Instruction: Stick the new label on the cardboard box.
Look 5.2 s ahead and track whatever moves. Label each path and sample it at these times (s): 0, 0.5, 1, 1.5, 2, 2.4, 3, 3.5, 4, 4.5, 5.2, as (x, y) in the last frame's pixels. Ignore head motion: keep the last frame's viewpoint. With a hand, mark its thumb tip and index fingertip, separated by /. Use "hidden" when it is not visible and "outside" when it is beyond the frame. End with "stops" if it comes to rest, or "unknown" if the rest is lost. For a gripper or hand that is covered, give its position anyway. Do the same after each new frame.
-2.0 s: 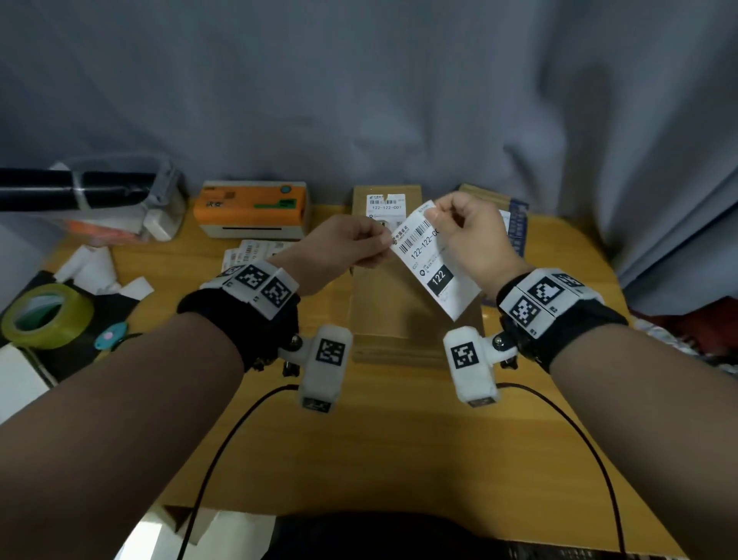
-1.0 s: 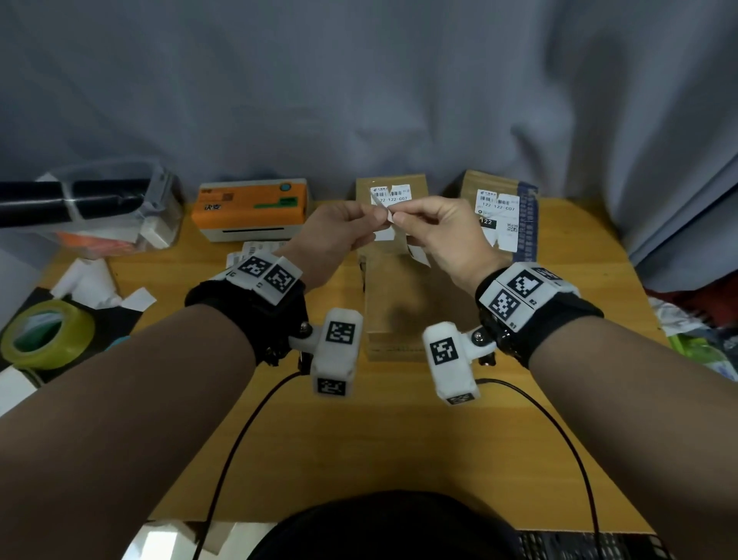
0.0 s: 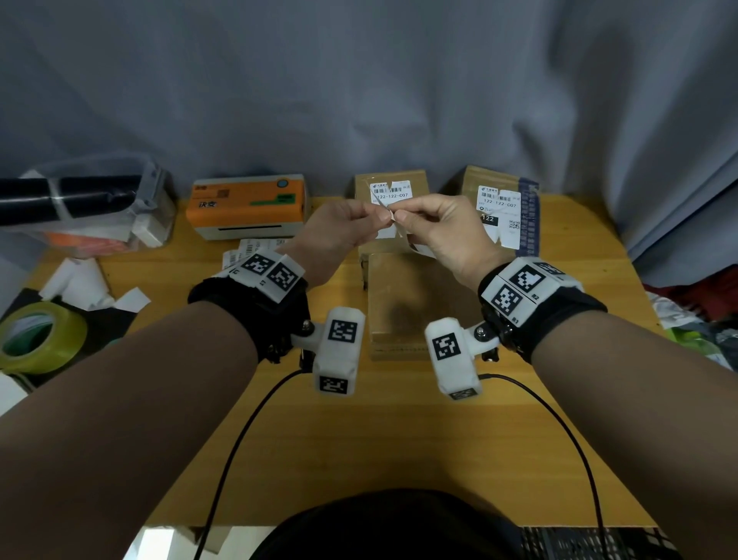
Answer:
white printed shipping label: (415, 242) (416, 243) (414, 244) (407, 244) (405, 242) (405, 240) (400, 230) (398, 234) (403, 245) (382, 219) (383, 236)
left hand: (391, 214)/(395, 221) (387, 215)/(393, 220) (388, 215)/(394, 223) (381, 215)/(389, 221) (382, 214)/(390, 223) (385, 214)/(391, 222) (387, 216)/(389, 229) (384, 206)/(384, 221) (391, 224)/(391, 228) (387, 228)/(381, 236) (388, 210)/(384, 218)
right hand: (394, 214)/(386, 203) (396, 214)/(387, 203) (394, 216)/(386, 206) (383, 222)/(390, 220) (387, 219)/(388, 220) (389, 217)/(388, 221) (400, 215)/(397, 224) (399, 214)/(397, 223) (385, 213)/(383, 218) (393, 212)/(393, 218) (395, 212)/(391, 217)

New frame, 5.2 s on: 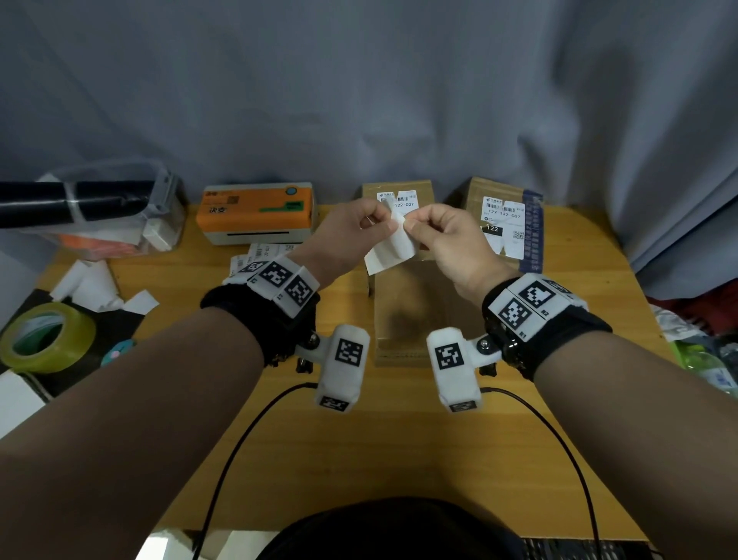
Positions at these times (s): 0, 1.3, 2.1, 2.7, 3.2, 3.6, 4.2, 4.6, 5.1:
white printed shipping label: (391, 244) (391, 248) (400, 219) (389, 209) (384, 229) (383, 240) (382, 248) (382, 254) (382, 235)
white label backing paper: hidden hidden hidden hidden (357, 252) (364, 270) (351, 274) (357, 276) (357, 243)
left hand: (396, 219)/(393, 226) (398, 210)/(395, 218) (406, 217)/(401, 235) (396, 210)/(392, 230) (381, 235)/(369, 245) (361, 245)/(349, 248) (379, 223)/(374, 233) (374, 229)/(366, 228) (371, 210)/(361, 208)
right hand: (403, 221)/(400, 225) (399, 214)/(396, 219) (411, 201)/(409, 209) (399, 220)/(398, 230) (404, 229)/(404, 236) (406, 237)/(406, 243) (411, 239)/(399, 218) (406, 239)/(389, 229) (394, 223)/(398, 213)

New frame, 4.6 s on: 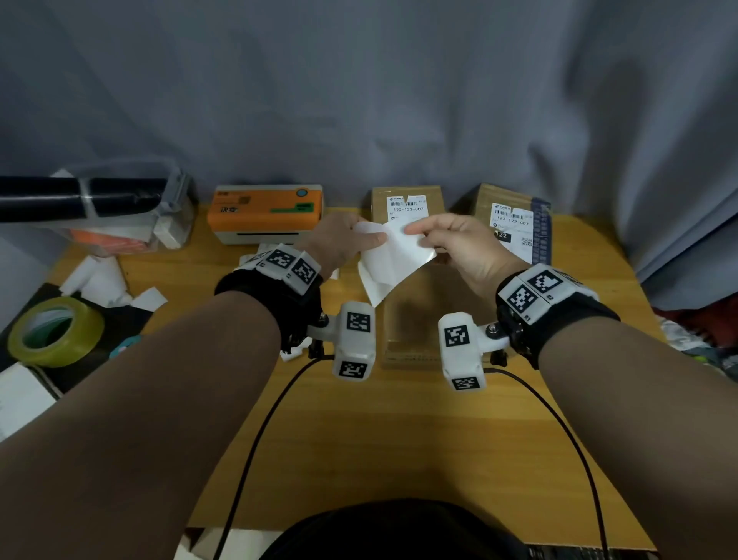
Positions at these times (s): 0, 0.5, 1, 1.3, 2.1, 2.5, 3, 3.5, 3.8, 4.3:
white printed shipping label: (394, 256) (395, 238) (392, 227) (391, 226) (414, 224) (413, 220) (436, 203) (402, 244) (410, 254) (414, 228)
white label backing paper: (371, 277) (373, 245) (356, 252) (355, 251) (344, 236) (341, 237) (307, 256) (316, 343) (325, 357) (323, 377)
left hand: (387, 232)/(378, 231) (385, 213)/(374, 211) (364, 202)/(351, 210) (358, 205)/(346, 215) (328, 219)/(318, 233) (309, 231)/(298, 242) (293, 241)/(293, 258) (325, 324)/(312, 323) (325, 328)/(303, 326) (420, 197)/(414, 227)
right hand: (418, 243)/(402, 232) (408, 226)/(412, 217) (415, 209)/(415, 221) (419, 212)/(427, 234) (449, 216)/(448, 229) (452, 208)/(447, 216) (451, 191)/(447, 197) (425, 229)/(424, 237) (432, 237)/(431, 243) (412, 229)/(413, 235)

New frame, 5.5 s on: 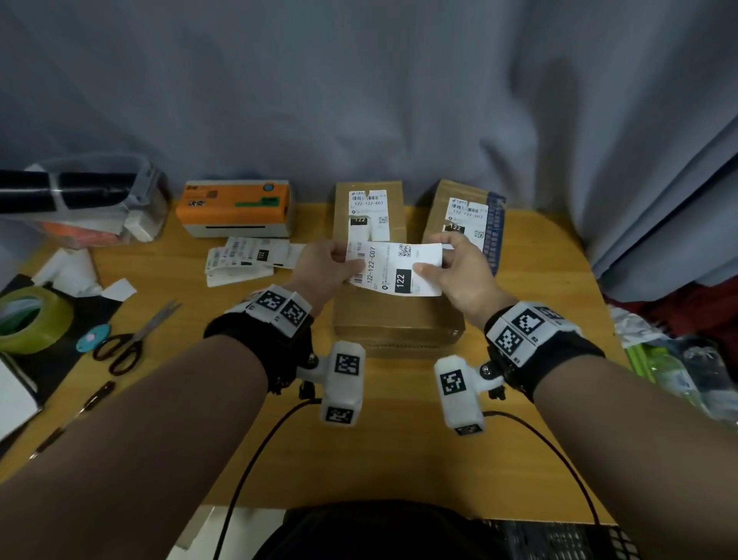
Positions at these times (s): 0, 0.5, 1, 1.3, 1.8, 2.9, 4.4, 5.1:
white printed shipping label: (394, 268) (401, 278) (396, 286) (398, 284) (400, 284) (402, 287) (394, 287) (388, 287)
left hand: (364, 261)/(359, 251) (361, 278)/(356, 280) (359, 272)/(353, 284) (364, 279)/(356, 288) (363, 277)/(358, 286) (364, 283)/(359, 296) (388, 290)/(383, 255) (378, 297)/(353, 264)
right hand: (415, 265)/(426, 239) (417, 274)/(433, 249) (416, 275)/(439, 245) (422, 274)/(446, 240) (432, 277)/(451, 243) (357, 306)/(386, 266) (401, 289)/(405, 258) (378, 302)/(423, 253)

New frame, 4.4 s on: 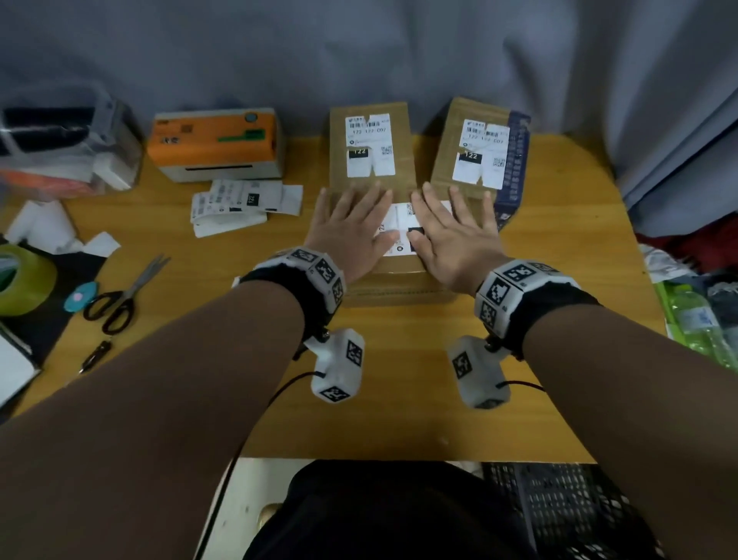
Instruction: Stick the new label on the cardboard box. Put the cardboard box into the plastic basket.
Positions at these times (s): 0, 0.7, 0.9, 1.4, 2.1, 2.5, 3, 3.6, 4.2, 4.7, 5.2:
white printed shipping label: (402, 229) (395, 228) (396, 230) (404, 229) (395, 228) (398, 232) (395, 233) (396, 233) (399, 233) (400, 230) (397, 298)
plain brown cardboard box: (399, 254) (399, 254) (399, 254) (404, 249) (399, 252) (399, 252) (399, 252) (399, 252) (399, 252) (402, 252) (401, 317)
left hand: (396, 231)/(389, 191) (385, 241)/(354, 204) (370, 246)/(355, 202) (351, 219)/(331, 190) (367, 221)/(356, 185) (381, 206)/(335, 191) (351, 195)/(342, 196) (335, 207)/(330, 196) (368, 242)/(343, 200) (335, 218)/(343, 226) (364, 299)/(340, 277)
right hand: (411, 230)/(414, 194) (384, 245)/(436, 187) (398, 250)/(438, 180) (449, 227)/(451, 183) (420, 209)/(437, 193) (402, 208)/(438, 183) (425, 201)/(441, 166) (388, 233)/(393, 191) (421, 231)/(428, 191) (432, 223)/(438, 190) (420, 308)/(449, 303)

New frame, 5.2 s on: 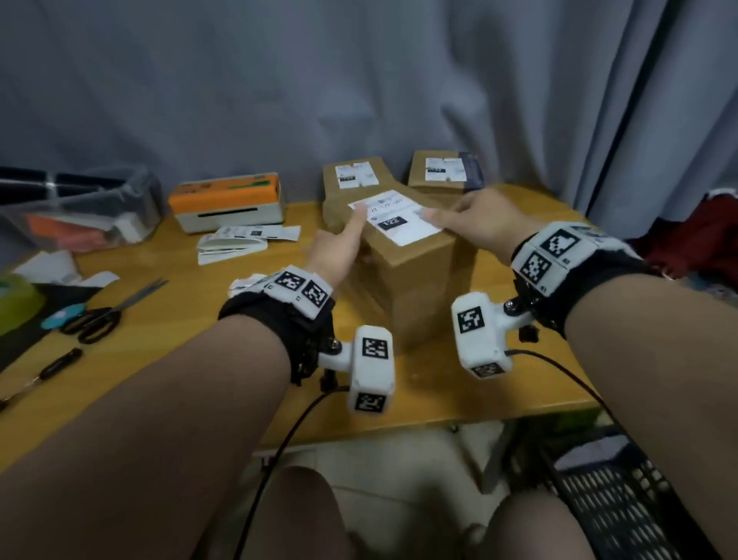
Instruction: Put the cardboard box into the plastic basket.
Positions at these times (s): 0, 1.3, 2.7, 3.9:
white printed shipping label: (395, 217) outside (630, 511) (595, 487)
plain brown cardboard box: (404, 261) outside (631, 511) (600, 488)
left hand: (366, 196)/(341, 233) outside (604, 441)/(598, 445) (620, 433)/(621, 442)
right hand: (418, 209)/(445, 230) outside (646, 514)/(662, 530) (621, 502)/(624, 507)

